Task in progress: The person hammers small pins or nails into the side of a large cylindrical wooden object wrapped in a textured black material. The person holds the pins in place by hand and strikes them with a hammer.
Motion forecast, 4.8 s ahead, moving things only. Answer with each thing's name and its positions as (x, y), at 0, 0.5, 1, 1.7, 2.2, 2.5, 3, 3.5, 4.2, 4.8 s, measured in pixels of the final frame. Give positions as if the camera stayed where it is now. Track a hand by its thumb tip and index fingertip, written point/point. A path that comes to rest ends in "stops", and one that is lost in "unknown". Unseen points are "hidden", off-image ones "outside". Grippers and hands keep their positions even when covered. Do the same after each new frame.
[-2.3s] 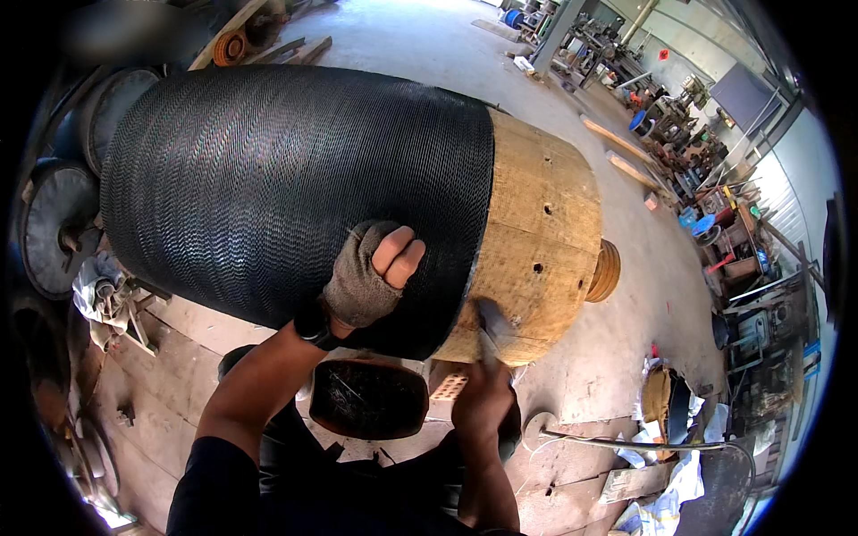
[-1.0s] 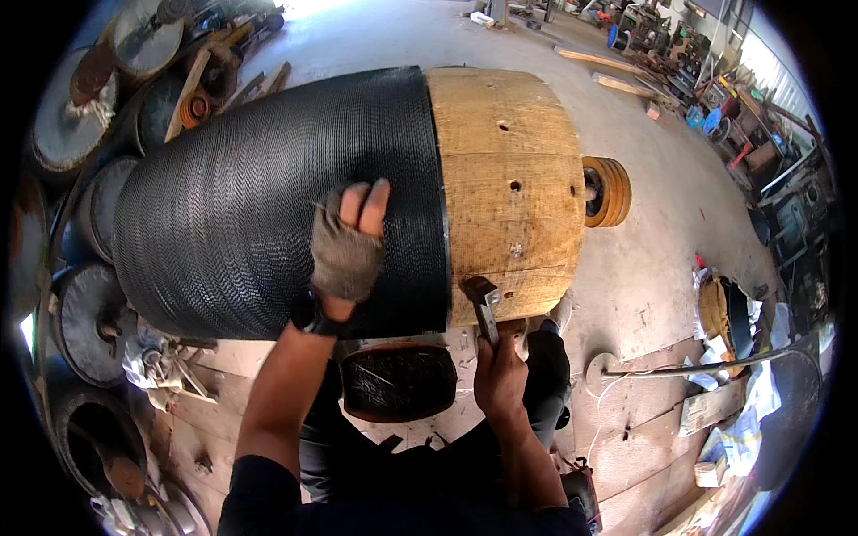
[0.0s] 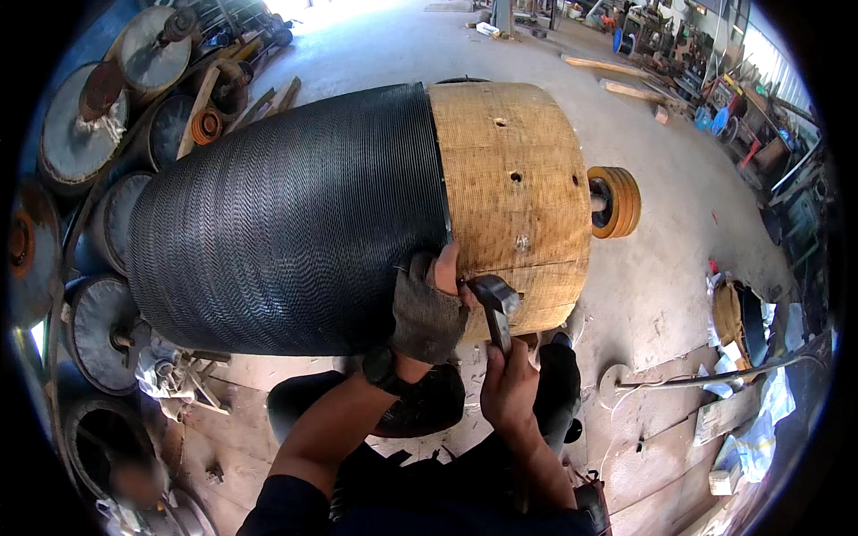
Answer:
steel-headed hammer: (496, 308) (492, 302) (549, 324) (514, 311) (564, 341) (547, 320) (510, 310) (496, 317) (498, 309) (501, 310)
left hand: (458, 289)/(453, 242) (452, 382)/(456, 352) (453, 405)/(456, 395) (453, 399)/(455, 388) (458, 398)/(462, 380) (428, 327)/(430, 292) (389, 242)/(401, 220) (444, 301)/(453, 282) (453, 298)/(450, 253) (458, 293)/(455, 243)
right hand: (491, 351)/(502, 345) (492, 346)/(504, 339) (512, 358)/(505, 358) (503, 350)/(506, 354) (511, 354)/(512, 348) (509, 346)/(510, 347) (500, 344)/(508, 343) (492, 359)/(500, 363) (492, 353)/(499, 351) (491, 353)/(503, 347)

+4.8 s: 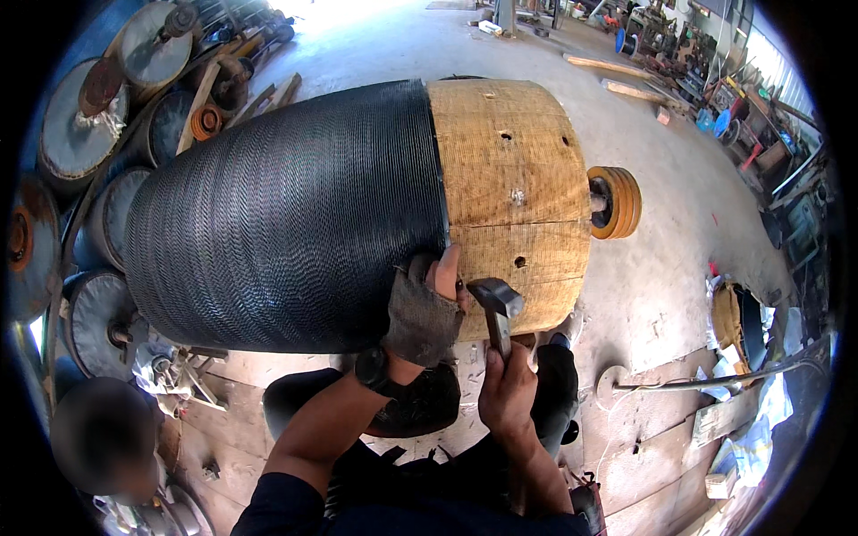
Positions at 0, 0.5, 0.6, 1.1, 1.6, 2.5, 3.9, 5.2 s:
steel-headed hammer: (497, 310) (489, 302) (517, 321) (558, 335) (507, 305) (554, 332) (494, 314) (544, 329)
left hand: (454, 293)/(451, 242) (453, 395)/(457, 373) (457, 404)/(460, 391) (452, 400)/(453, 393) (450, 369)/(449, 355) (400, 261)/(405, 236) (447, 301)/(451, 265) (450, 401)/(451, 392)
right hand: (486, 354)/(499, 347) (485, 352)/(496, 344) (493, 360)/(501, 351) (511, 360)/(508, 355) (502, 347)/(502, 352) (502, 352)/(507, 348) (487, 356)/(498, 351) (502, 352)/(501, 347)

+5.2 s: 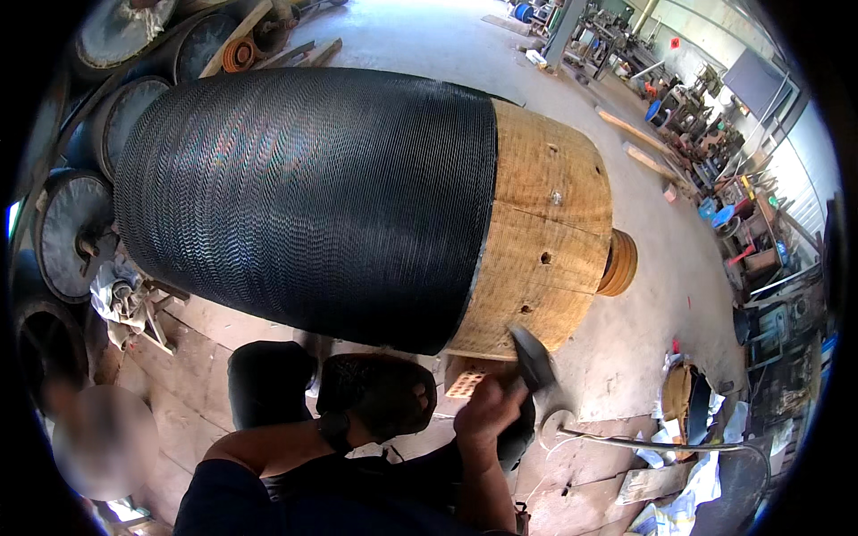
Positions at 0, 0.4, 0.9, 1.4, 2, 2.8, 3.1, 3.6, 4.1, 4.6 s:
steel-headed hammer: (531, 364) (493, 323) (522, 351) (537, 370) (525, 363) (488, 330) (487, 342) (482, 334) (483, 332) (516, 368)
left hand: (416, 409)/(419, 399) (420, 403)/(422, 393) (424, 407)/(421, 403) (430, 396)/(438, 380) (422, 271)/(441, 252) (407, 235)/(436, 208) (452, 317)/(473, 294) (459, 309)/(483, 279) (466, 310)/(485, 270) (449, 357)/(462, 321)
right hand: (488, 376)/(486, 371) (480, 363)/(481, 365) (494, 380)/(487, 385) (496, 378)/(493, 376) (486, 373)/(490, 370) (474, 359)/(482, 361) (473, 376)/(478, 384) (465, 373)/(480, 366) (474, 372)/(483, 372) (486, 383)/(491, 378)

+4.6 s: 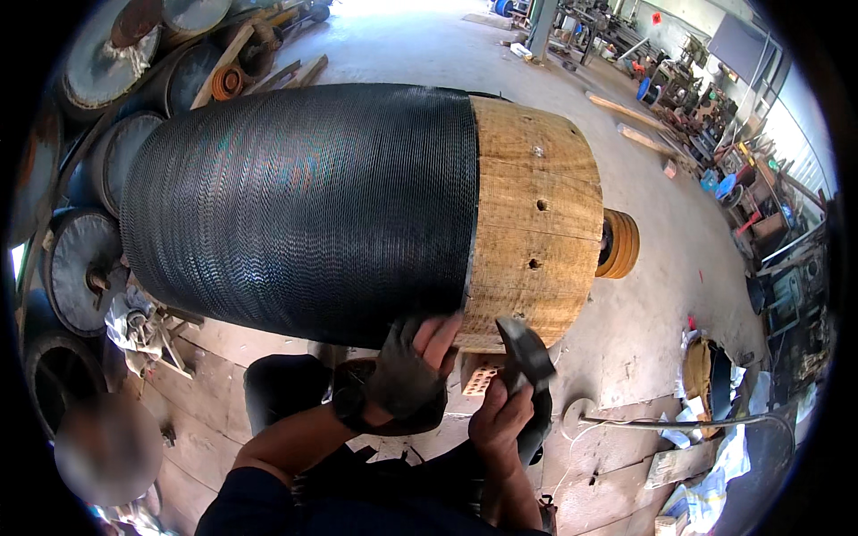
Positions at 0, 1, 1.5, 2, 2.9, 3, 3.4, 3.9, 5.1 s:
steel-headed hammer: (523, 356) (506, 336) (554, 385) (492, 325) (523, 374) (493, 327) (491, 337) (489, 335) (501, 379)
left hand: (454, 352)/(461, 314) (437, 417)/(441, 402) (441, 412)/(441, 400) (421, 275)/(424, 255) (413, 239)/(428, 221) (410, 229)/(426, 212) (454, 321)/(463, 300) (464, 310)/(470, 273) (428, 407)/(427, 396)
right hand: (494, 374)/(499, 369) (491, 374)/(490, 376) (500, 380)/(496, 380) (490, 361)/(500, 362) (486, 366)/(499, 353) (482, 360)/(495, 354) (477, 373)/(495, 363) (474, 368)/(492, 356) (492, 370)/(498, 357)

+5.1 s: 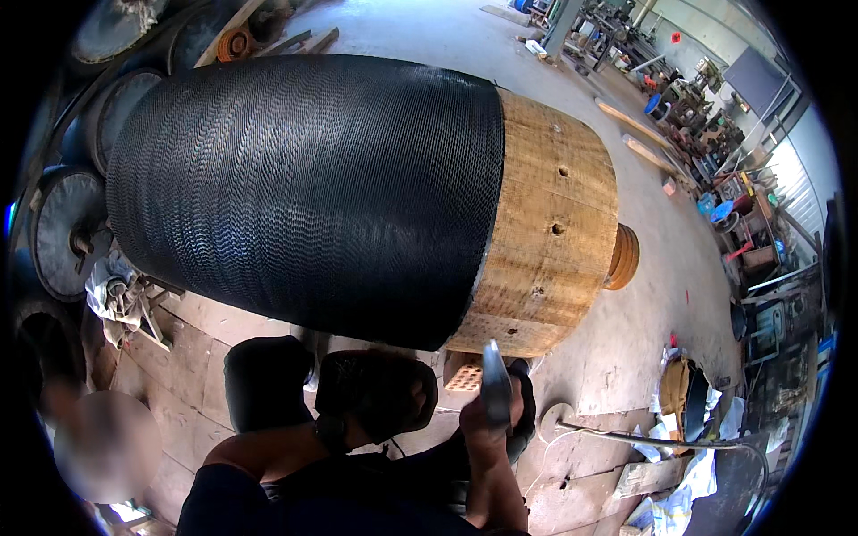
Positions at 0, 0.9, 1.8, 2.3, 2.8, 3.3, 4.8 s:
steel-headed hammer: (495, 385) (507, 350) (495, 326) (534, 369) (513, 343) (523, 339) (491, 344)
left hand: (415, 404)/(415, 393) (420, 398)/(421, 387) (418, 257)/(426, 244) (425, 252)/(442, 235) (422, 250)/(444, 229) (426, 234)/(452, 212) (465, 315)/(484, 270)
right hand: (487, 374)/(493, 362) (482, 362)/(499, 357) (484, 361)/(489, 360) (499, 381)/(497, 383) (487, 370)/(492, 364) (495, 372)/(500, 360) (472, 373)/(485, 369)

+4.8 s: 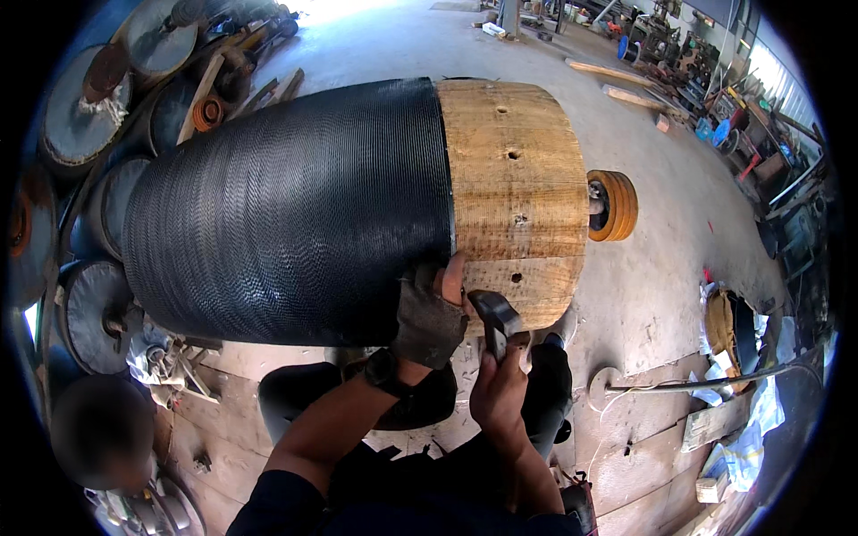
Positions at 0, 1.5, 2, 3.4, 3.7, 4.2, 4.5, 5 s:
steel-headed hammer: (495, 319) (501, 313) (556, 366) (532, 327) (537, 324) (501, 310) (503, 312) (494, 315)
large wooden drum wrapped in black textured material: (358, 213) (358, 213) (358, 213) (348, 210) (341, 208) (350, 211) (360, 210) (360, 210)
left hand: (458, 297)/(458, 249) (444, 387)/(444, 376) (445, 354)/(443, 339) (400, 239)/(406, 217) (396, 232)/(404, 208) (378, 207)/(394, 182) (394, 220)/(407, 195) (446, 293)/(457, 264)
right hand: (482, 351)/(494, 345) (492, 349)/(500, 345) (501, 364)/(503, 360) (501, 349)/(503, 349) (504, 342)/(508, 340) (490, 342)/(500, 335) (490, 354)/(502, 345) (484, 357)/(496, 346)

